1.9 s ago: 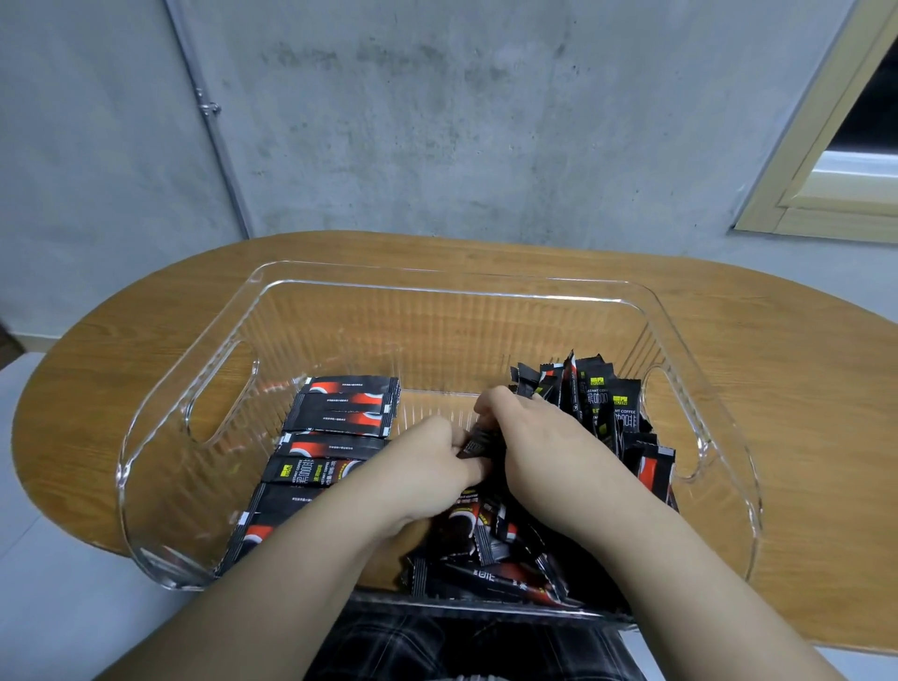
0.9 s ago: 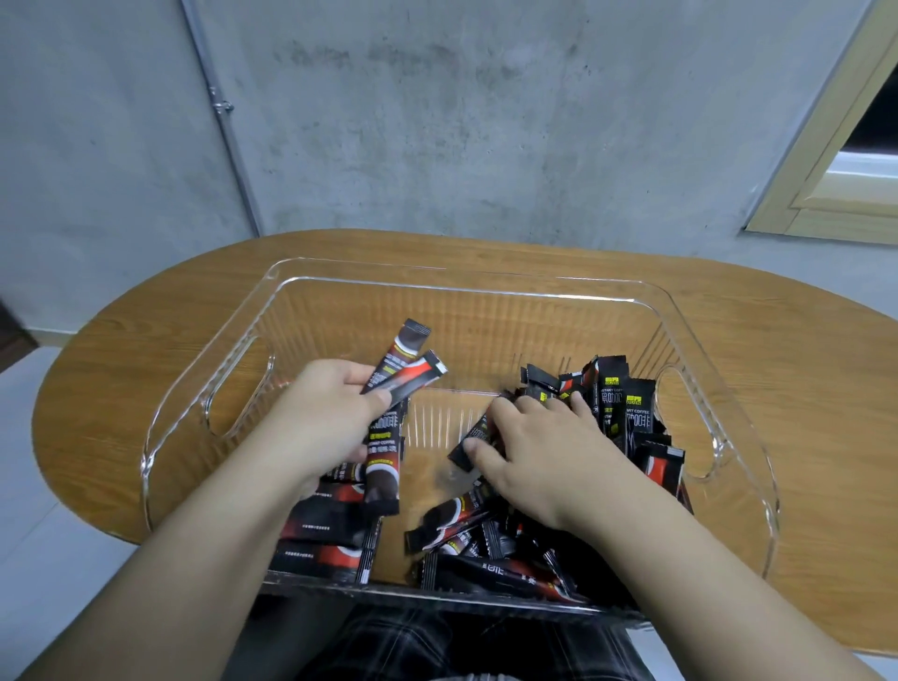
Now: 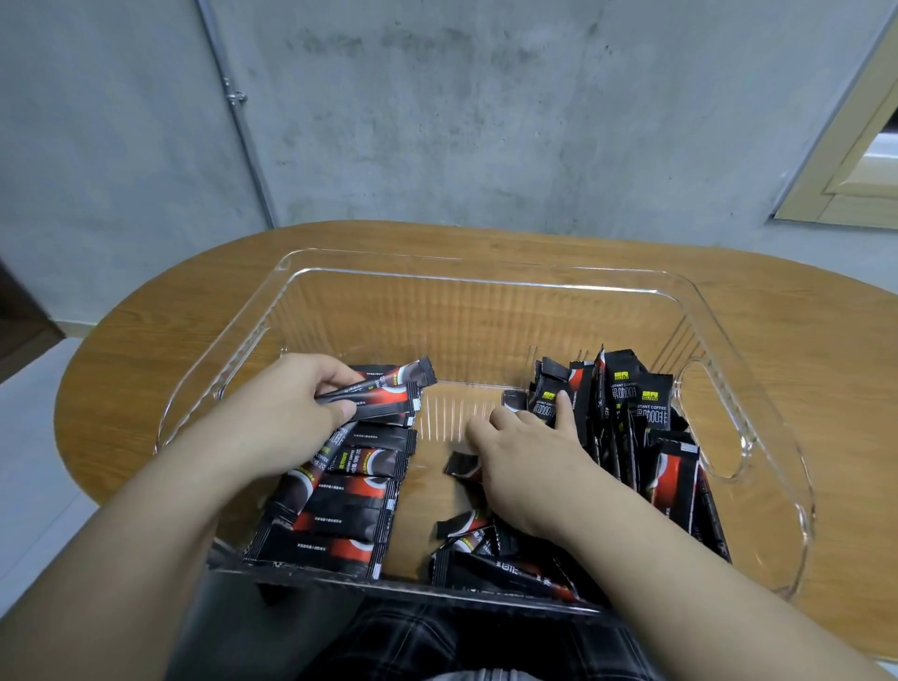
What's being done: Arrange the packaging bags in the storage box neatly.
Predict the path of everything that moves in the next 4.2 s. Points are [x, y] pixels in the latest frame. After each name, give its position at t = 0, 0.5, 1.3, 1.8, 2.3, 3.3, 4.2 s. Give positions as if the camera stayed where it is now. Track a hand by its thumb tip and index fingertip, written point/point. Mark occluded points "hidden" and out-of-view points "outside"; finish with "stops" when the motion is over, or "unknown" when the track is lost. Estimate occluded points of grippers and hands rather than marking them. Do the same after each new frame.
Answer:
black and red coffee sachet: [368, 402] [376, 435] [432, 442] [431, 419] [427, 426] [434, 439] [363, 428]
black coffee sachet with yellow label: [382, 381] [400, 444] [410, 418] [417, 402] [427, 409] hidden [445, 425]
black coffee sachet with cup picture: [309, 473] [291, 482] hidden hidden hidden hidden hidden
left hand: [356, 403]/[374, 392] [364, 428]/[394, 432] [435, 431]/[442, 445] [398, 439]/[381, 437] [383, 461]/[382, 419] [424, 435]/[429, 407] [333, 449]/[332, 398]
right hand: [489, 453]/[471, 428] [488, 451]/[477, 439] [446, 447]/[462, 427] [466, 426]/[488, 431] [465, 426]/[488, 434] [460, 433]/[488, 437] [467, 425]/[492, 435]

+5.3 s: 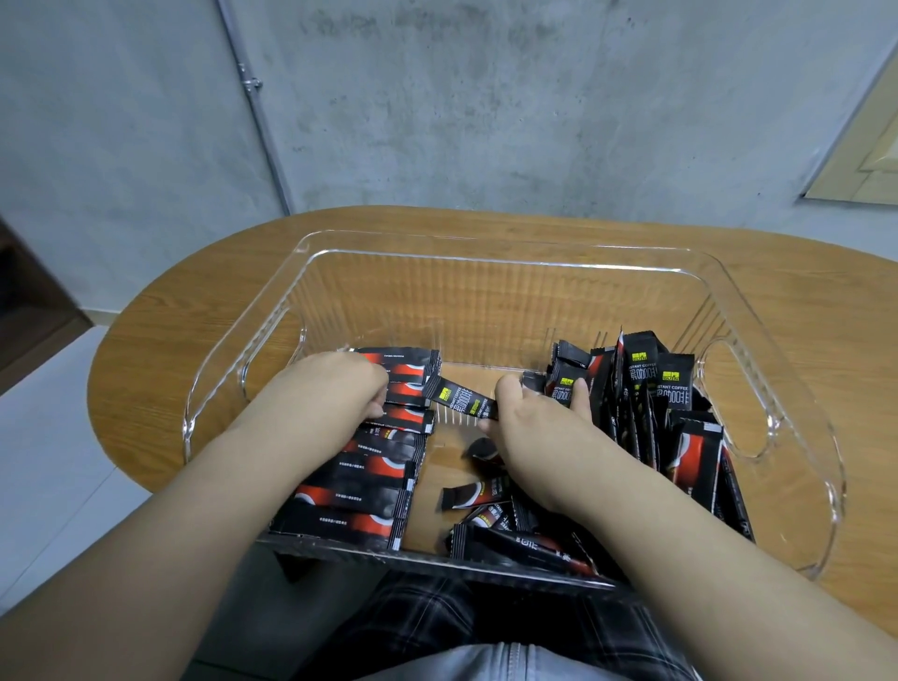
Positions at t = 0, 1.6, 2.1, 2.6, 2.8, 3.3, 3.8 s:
black coffee sachet with yellow label: [462, 400] hidden hidden [337, 525] stops
black coffee sachet with yellow label: [485, 451] [485, 451] [485, 451] [485, 451] [478, 444] [474, 439] [473, 427]
right hand: [484, 406]/[507, 409] [472, 437]/[490, 411] [471, 436]/[491, 408] [471, 437]/[491, 409] [472, 441]/[494, 414] [488, 425]/[504, 424] [499, 419]/[490, 416]

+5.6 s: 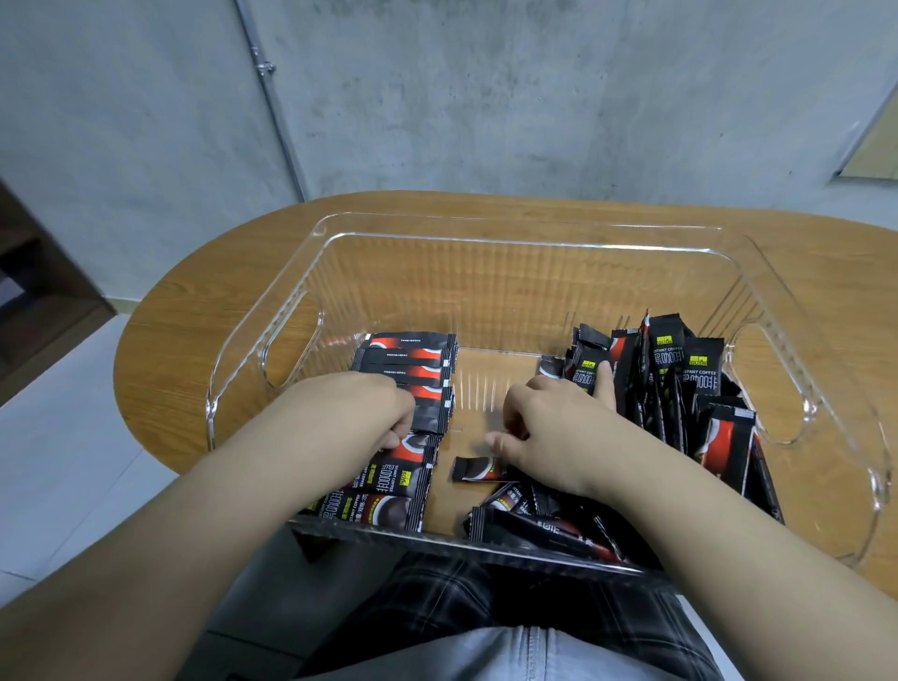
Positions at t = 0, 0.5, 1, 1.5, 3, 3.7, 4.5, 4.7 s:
black and red sachet with yellow label: [487, 469] [483, 447] [470, 437] [467, 408] [466, 429] [474, 435] [393, 443] [393, 453]
left hand: [396, 429]/[388, 443] [413, 428]/[410, 424] [464, 402]/[457, 414] [433, 389]/[436, 398] [409, 426]/[395, 418] [491, 446]/[479, 409] [401, 445]/[418, 391] [400, 442]/[407, 408]
right hand: [482, 426]/[510, 415] [483, 453]/[499, 433] [476, 418]/[499, 422] [497, 394]/[514, 405] [523, 384]/[532, 430] [492, 406]/[496, 428] [489, 392]/[519, 430] [499, 430]/[499, 403]

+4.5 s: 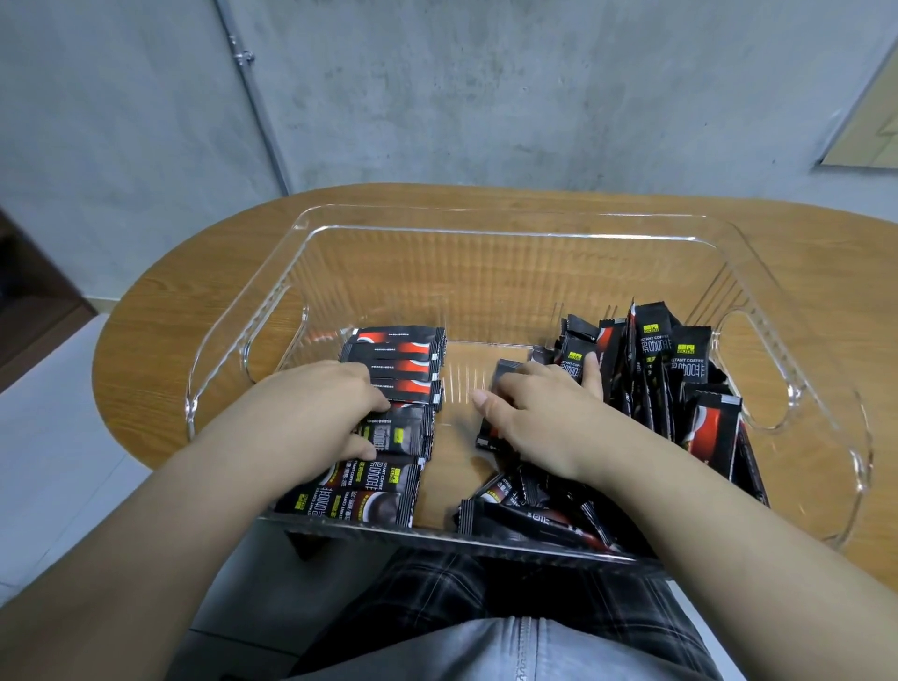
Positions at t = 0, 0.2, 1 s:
black coffee stick sachet: [498, 402] [495, 405] [489, 386]
left hand: [390, 439]/[407, 385] [389, 437]/[395, 403] [390, 435]/[383, 440]
right hand: [478, 385]/[509, 422] [489, 422]/[488, 395] [503, 404]/[512, 375]

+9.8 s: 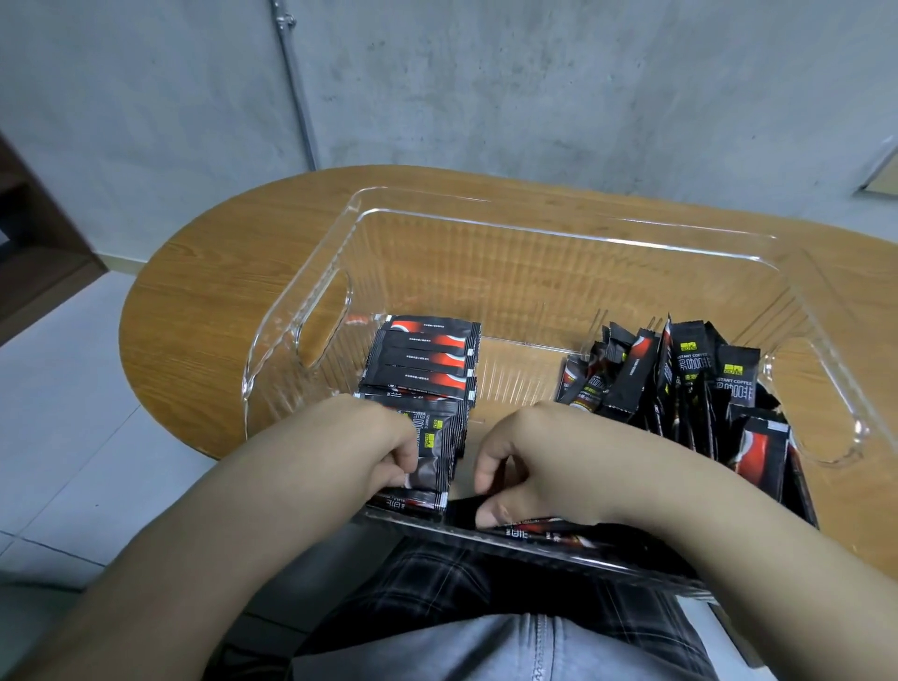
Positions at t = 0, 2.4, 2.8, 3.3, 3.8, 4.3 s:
black sachet with red end: hidden [515, 504] [514, 512] [496, 386] [436, 379] [441, 382]
left hand: [420, 455]/[443, 446] [392, 424]/[432, 375] [395, 421]/[449, 378] [420, 413]/[446, 372] [421, 391]/[449, 342] [440, 388]/[458, 357]
right hand: [467, 515]/[467, 494] [460, 391]/[485, 402] [506, 524]/[516, 502] [510, 371]/[510, 388] [469, 373]/[455, 366] [553, 441]/[527, 416]

